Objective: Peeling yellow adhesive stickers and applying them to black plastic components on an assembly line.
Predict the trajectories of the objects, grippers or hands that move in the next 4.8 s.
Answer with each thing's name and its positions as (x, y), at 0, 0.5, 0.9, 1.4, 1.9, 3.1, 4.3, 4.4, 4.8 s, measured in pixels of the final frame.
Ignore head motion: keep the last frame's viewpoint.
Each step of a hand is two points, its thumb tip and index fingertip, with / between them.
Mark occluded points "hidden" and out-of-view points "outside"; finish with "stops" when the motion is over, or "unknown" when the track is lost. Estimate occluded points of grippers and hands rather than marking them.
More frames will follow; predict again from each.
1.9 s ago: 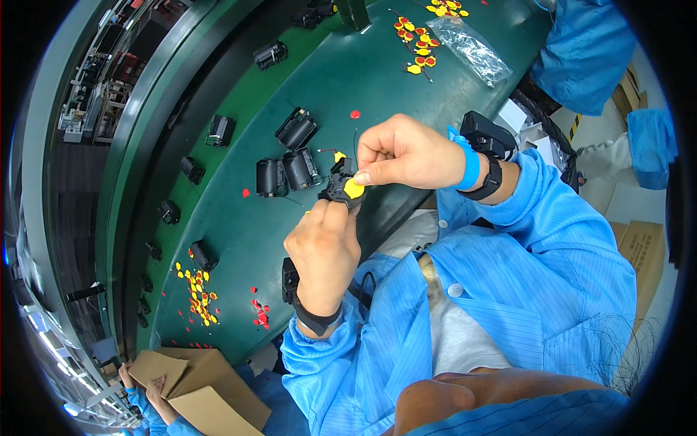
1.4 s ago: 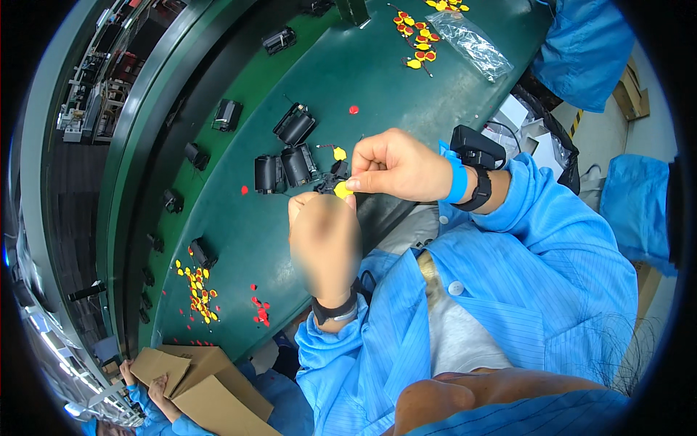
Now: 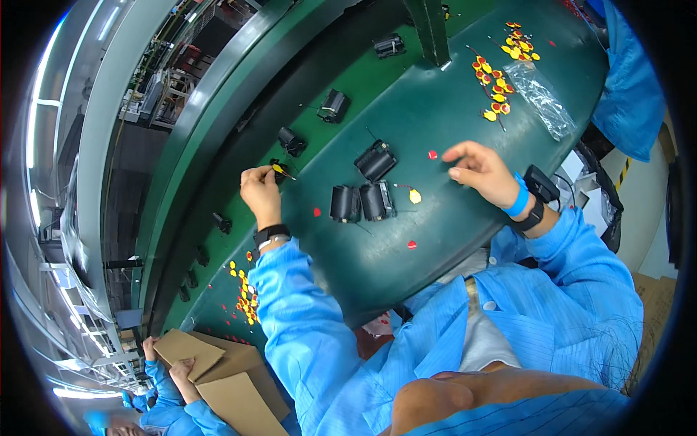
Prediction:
black plastic housing: (272, 171) (270, 131) stops
yellow sticker with wire: hidden hidden hidden hidden hidden (409, 242) (404, 221) (412, 205) (395, 222)
left hand: (269, 171)/(267, 169) (249, 217)/(264, 197) (301, 320)/(282, 310) (359, 346)/(343, 333) (359, 339)/(354, 334) (401, 250)/(404, 245) (393, 270)/(391, 269) (372, 303)/(370, 305) (361, 343)/(356, 341)
right hand: (451, 174)/(447, 161) (473, 151)/(469, 151) (470, 154)/(467, 154) (494, 108)/(492, 104) (491, 95)/(483, 80) (422, 236)/(416, 240) (412, 223)/(415, 226) (424, 207)/(422, 211) (406, 222)/(405, 224)

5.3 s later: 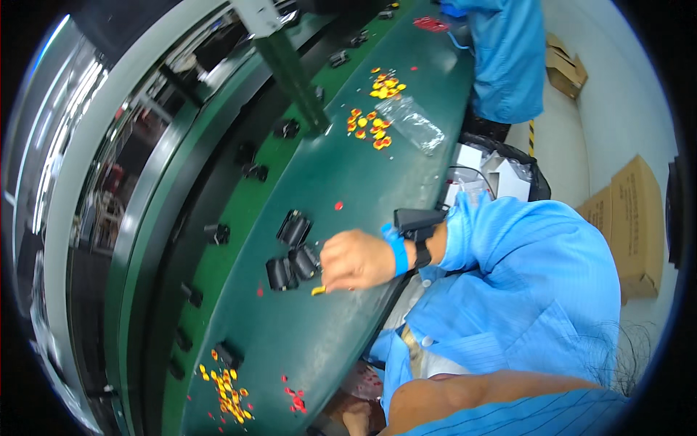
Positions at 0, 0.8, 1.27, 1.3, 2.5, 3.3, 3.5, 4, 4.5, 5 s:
black plastic housing: (192, 293) (192, 293) (192, 293) (192, 293) (192, 293) (192, 293) (192, 293) (235, 215) (283, 235) (325, 241)
yellow sticker with wire: (319, 291) (342, 306) hidden hidden (339, 218) (332, 227) (322, 219) (328, 193) (316, 213) (334, 249)
pile of yellow stickers: (386, 85) (386, 85) (390, 79) (392, 78) (422, 45) stops
left hand: (366, 395)/(358, 393) (348, 310)/(341, 305) (327, 299)/(317, 294) (326, 299)/(316, 294) (345, 225)/(334, 217) (332, 239)/(326, 231) (325, 237)/(318, 224) (224, 216)/(229, 209) (294, 250)/(288, 256) (340, 261)/(326, 266)
right hand: (332, 292)/(333, 285) (358, 304)/(353, 294) (391, 104)/(377, 93) (399, 86)/(385, 76) (390, 163)/(381, 158) (343, 227)/(342, 226) (339, 218)/(338, 216) (343, 196)/(343, 195) (328, 208)/(330, 211) (347, 245)/(350, 243)

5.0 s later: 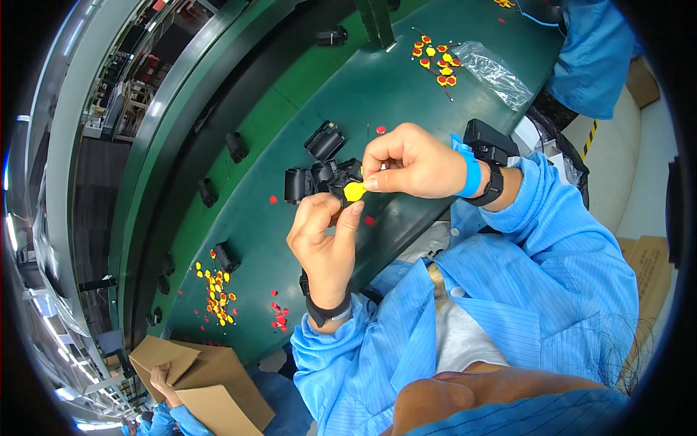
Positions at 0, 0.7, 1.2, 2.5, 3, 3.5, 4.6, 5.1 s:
black plastic housing: (346, 181) (352, 199) (336, 181) (288, 74) stops
yellow sticker with wire: (354, 191) (356, 213) (344, 188) (295, 78) stops
yellow sticker with wire: hidden hidden hidden (343, 163) (352, 195) (348, 192) (381, 139) (391, 121)
left hand: (358, 204)/(342, 206) (359, 221)/(349, 224) (344, 200)/(332, 203) (335, 167)/(337, 158) (361, 214)/(345, 193) (343, 200)/(343, 196) (253, 317)/(249, 309) (270, 309)/(265, 306)
right hand: (370, 189)/(374, 187) (359, 212)/(358, 199) (349, 197)/(338, 187) (357, 148)/(350, 148) (362, 194)/(368, 197) (358, 188)/(360, 193) (392, 135)/(392, 142) (398, 117)/(400, 124)

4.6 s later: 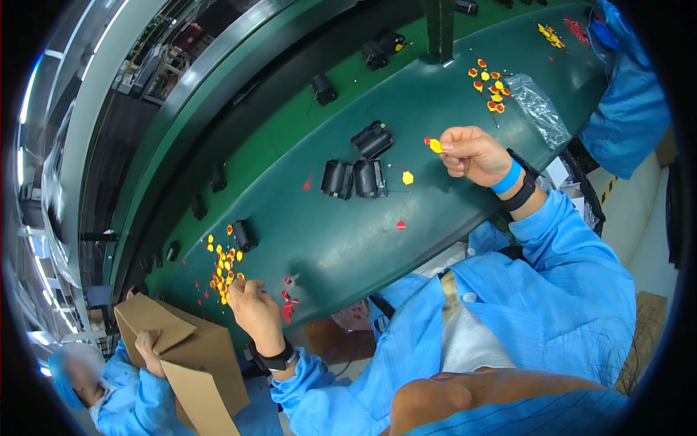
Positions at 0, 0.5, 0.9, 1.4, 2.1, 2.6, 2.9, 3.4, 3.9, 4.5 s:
black plastic housing: (323, 89) (323, 89) (323, 89) (323, 89) (387, 50) (391, 93) (364, 133) (269, 161) (157, 245) (131, 260)
yellow sticker with wire: (436, 146) (443, 131) (452, 134) (458, 138) (456, 114) (451, 119) (410, 135) (301, 160) (188, 256) (161, 272)
left hand: (260, 297)/(259, 288) (279, 292)/(274, 288) (274, 294)/(273, 291) (251, 291)/(250, 283) (365, 60)/(377, 58) (363, 141)/(356, 151) (365, 173)/(360, 177) (316, 197)/(317, 194) (248, 269)/(249, 259) (224, 281)/(224, 271)
right hand: (447, 145)/(445, 151) (452, 129)/(453, 137) (462, 132)/(462, 141) (468, 137)/(466, 145) (453, 134)/(452, 139) (450, 128)/(450, 134) (421, 146)/(420, 150) (339, 171)/(344, 177) (253, 257)/(265, 257) (224, 269)/(240, 273)

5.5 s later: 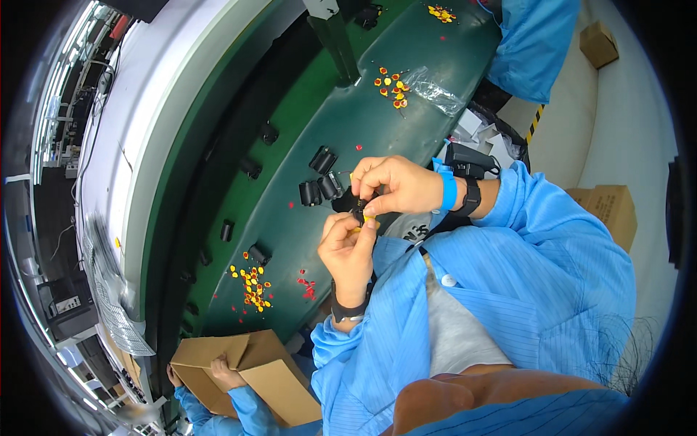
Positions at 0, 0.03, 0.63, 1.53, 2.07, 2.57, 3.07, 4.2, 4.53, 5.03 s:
black plastic housing: (353, 205) (356, 202) (285, 105) (289, 93) stops
black plastic housing: (227, 230) (227, 230) (227, 230) (227, 230) (227, 230) (227, 230) (227, 230) (260, 182) (274, 165) (341, 201)
yellow sticker with wire: (368, 218) (372, 216) (296, 109) (299, 84) (299, 84) (299, 84) (299, 84) (299, 84) (299, 84) hidden
yellow sticker with wire: hidden hidden hidden (350, 128) (372, 159) (368, 184) (361, 200) (371, 167) (355, 162) (355, 204)
left hand: (370, 220)/(364, 226) (374, 218)/(368, 224) (296, 118)/(290, 116) (346, 135)/(341, 128) (367, 163)/(365, 157) (361, 189)/(363, 187) (312, 287)/(311, 289) (261, 167)/(262, 166) (289, 180)/(283, 175) (352, 217)/(345, 210)
right hand: (368, 213)/(368, 205) (372, 211)/(373, 203) (393, 123)/(391, 113) (360, 130)/(361, 130) (380, 160)/(380, 166) (376, 182)/(377, 189) (367, 194)/(371, 199) (378, 167)/(381, 173) (361, 162)/(363, 168) (364, 204)/(367, 208)

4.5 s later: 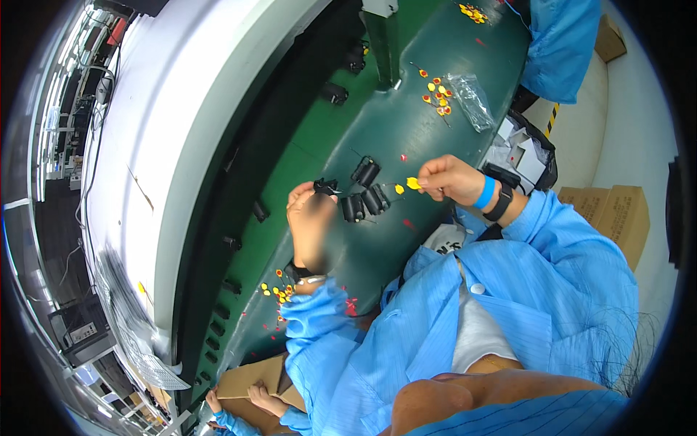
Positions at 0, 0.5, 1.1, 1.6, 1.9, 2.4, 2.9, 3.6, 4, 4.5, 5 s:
black plastic housing: (326, 189) (424, 238) (457, 264) (452, 262) (460, 263) (398, 196) (307, 127) (337, 110) stops
yellow sticker with wire: (414, 183) (434, 240) (452, 257) (446, 258) (448, 259) (395, 202) (312, 123) hidden hidden hidden hidden
yellow sticker with wire: hidden hidden hidden hidden hidden hidden hidden (407, 151) (402, 169) (390, 171) (391, 160)
left hand: (335, 199)/(327, 193) (422, 248)/(415, 241) (452, 268)/(438, 266) (444, 268)/(437, 258) (452, 263)/(443, 260) (391, 206)/(384, 208) (313, 135)/(305, 128) (401, 175)/(394, 165) (391, 177)/(392, 176) (386, 172)/(387, 172) (388, 162)/(389, 161)
right hand: (421, 183)/(423, 189) (445, 240)/(444, 242) (462, 258)/(468, 256) (455, 259)/(448, 242) (452, 258)/(449, 251) (417, 206)/(403, 186) (435, 108)/(436, 102) (415, 153)/(414, 149) (429, 173)/(428, 170) (408, 177)/(408, 173) (404, 146)/(406, 154)

